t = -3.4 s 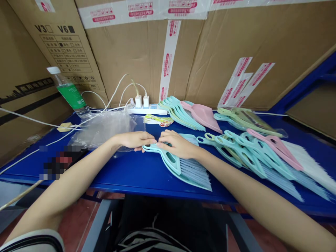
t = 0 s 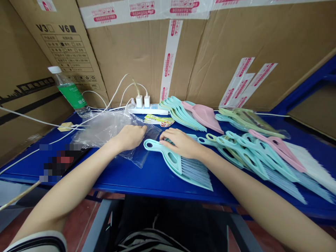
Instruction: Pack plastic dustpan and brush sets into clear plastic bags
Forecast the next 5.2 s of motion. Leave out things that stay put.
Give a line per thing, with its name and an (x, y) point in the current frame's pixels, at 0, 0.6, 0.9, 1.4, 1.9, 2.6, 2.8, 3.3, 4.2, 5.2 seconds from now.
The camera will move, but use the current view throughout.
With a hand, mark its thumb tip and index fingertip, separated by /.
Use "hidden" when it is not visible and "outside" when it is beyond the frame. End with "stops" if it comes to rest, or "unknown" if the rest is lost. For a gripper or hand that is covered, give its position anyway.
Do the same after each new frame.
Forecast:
teal dustpan and brush set: (183, 161) (181, 161) (181, 160) (180, 159) (177, 158) (173, 157) (173, 157) (172, 157) (170, 153) (170, 144)
clear plastic bag: (135, 144) (134, 144) (135, 144) (136, 147) (134, 147) (131, 145) (131, 145) (130, 146) (127, 145) (126, 146)
left hand: (142, 135)/(143, 132) (140, 134)/(143, 132) (143, 135)/(148, 139) (146, 138)/(141, 145) (148, 139)/(140, 145) (145, 138)/(136, 145) (144, 139)/(136, 145) (143, 139)/(136, 146) (141, 140)/(132, 143) (139, 141)/(131, 144)
right hand: (159, 141)/(160, 145) (164, 139)/(166, 144) (165, 138)/(168, 141) (166, 137)/(167, 139) (167, 137)/(165, 137) (171, 132)/(172, 135) (173, 131)/(175, 134) (171, 133)/(173, 135) (173, 129)/(171, 128) (179, 133)/(173, 126)

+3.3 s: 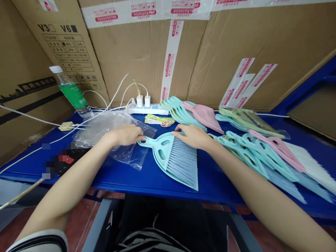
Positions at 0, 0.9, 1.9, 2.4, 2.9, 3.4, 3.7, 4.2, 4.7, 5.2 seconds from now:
teal dustpan and brush set: (173, 157) (170, 153) (171, 144) (172, 141) stops
clear plastic bag: (131, 146) (127, 145) (127, 145) (127, 142) (134, 144) (140, 147) (140, 148) (139, 145) (138, 143) (140, 146)
left hand: (144, 139)/(136, 145) (142, 140)/(132, 143) (140, 140)/(132, 143) (141, 135)/(131, 140) (148, 132)/(142, 139) (155, 140)/(146, 145) (152, 135)/(151, 140) (140, 130)/(140, 126) (143, 128)/(134, 123) (149, 132)/(144, 129)
right hand: (171, 132)/(174, 135) (174, 129)/(172, 128) (179, 133)/(173, 126) (180, 134)/(180, 126) (179, 133)/(180, 126) (179, 132)/(177, 126) stops

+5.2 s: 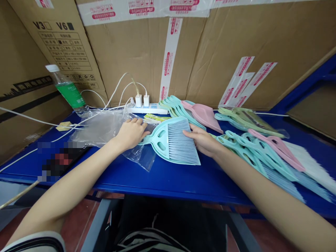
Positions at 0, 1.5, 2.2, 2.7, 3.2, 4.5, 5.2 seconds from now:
clear plastic bag: (139, 146) (140, 147) (144, 142) (147, 141) stops
left hand: (148, 132)/(143, 129) (155, 138)/(152, 129) (153, 133)/(159, 123) (156, 132)/(161, 124) (142, 122)/(138, 116) (136, 127)/(138, 123) (136, 129)/(139, 123)

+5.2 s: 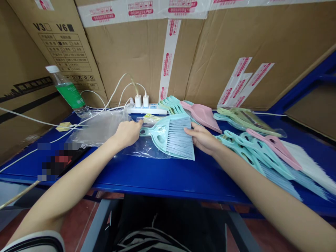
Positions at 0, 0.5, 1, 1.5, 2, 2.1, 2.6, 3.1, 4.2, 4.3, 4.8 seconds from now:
teal dustpan and brush set: (170, 136) (170, 137) (170, 137) (169, 139) (166, 139) (164, 139) (161, 139) (157, 138) (159, 146) stops
clear plastic bag: (148, 139) (148, 141) (149, 141) (148, 141) (149, 141) (149, 141) (150, 141) (153, 141) (159, 149) stops
left hand: (135, 129)/(139, 124) (133, 128)/(137, 123) (128, 128)/(132, 124) (134, 129)/(139, 124) (132, 129)/(138, 123) (131, 129)/(135, 123) (129, 128)/(133, 126) (125, 125)/(128, 124) unknown
right hand: (179, 129)/(179, 124) (178, 131)/(178, 125) (179, 131)/(178, 125) (178, 132)/(174, 125) (178, 132)/(175, 127) (177, 133)/(174, 126) (177, 133)/(173, 129) (177, 133)/(177, 129) (178, 136)/(172, 131) (180, 135)/(173, 130) (170, 122)/(167, 126)

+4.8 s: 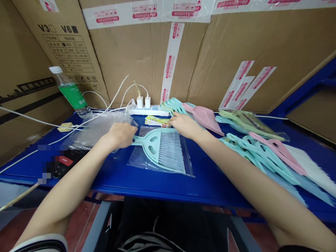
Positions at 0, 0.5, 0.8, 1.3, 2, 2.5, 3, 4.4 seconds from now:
yellow printed label card: (160, 121) (160, 121) (168, 120) (184, 141) (183, 143) (193, 147) (198, 151) (185, 148)
right hand: (172, 124)/(169, 128) (171, 123)/(171, 127) (178, 121)/(174, 128) (188, 142)/(179, 138) (183, 146)/(177, 135) (191, 146)/(183, 136) (194, 149)/(185, 140) (189, 151)/(179, 138)

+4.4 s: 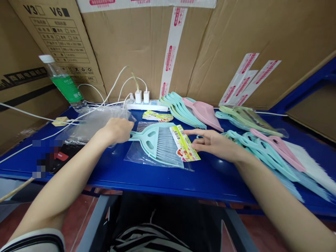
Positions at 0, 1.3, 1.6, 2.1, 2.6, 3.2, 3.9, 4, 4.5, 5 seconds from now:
clear plastic bag: (159, 146) (159, 146) (159, 146) (159, 146) (159, 146) (161, 147) (168, 151) (168, 152) stops
yellow printed label card: (184, 143) (177, 140) (172, 142) (170, 142) (171, 143) (171, 144) (173, 146) (173, 147) (172, 150) (173, 147)
left hand: (125, 131)/(129, 131) (125, 133)/(130, 131) (125, 132)/(130, 132) (125, 131)/(129, 131) (124, 132)/(129, 132) (124, 131)/(128, 131) (125, 131)/(128, 133) (125, 131)/(127, 133) (155, 137)/(154, 135) (173, 180)/(181, 172)
right hand: (187, 147)/(177, 133) (181, 145)/(173, 126) (180, 143)/(170, 135) (179, 142)/(168, 138) (185, 136)/(180, 133) (186, 142)/(180, 132) (193, 148)/(184, 139) (193, 149)/(183, 140) (194, 149)/(183, 142) (195, 150)/(187, 144)

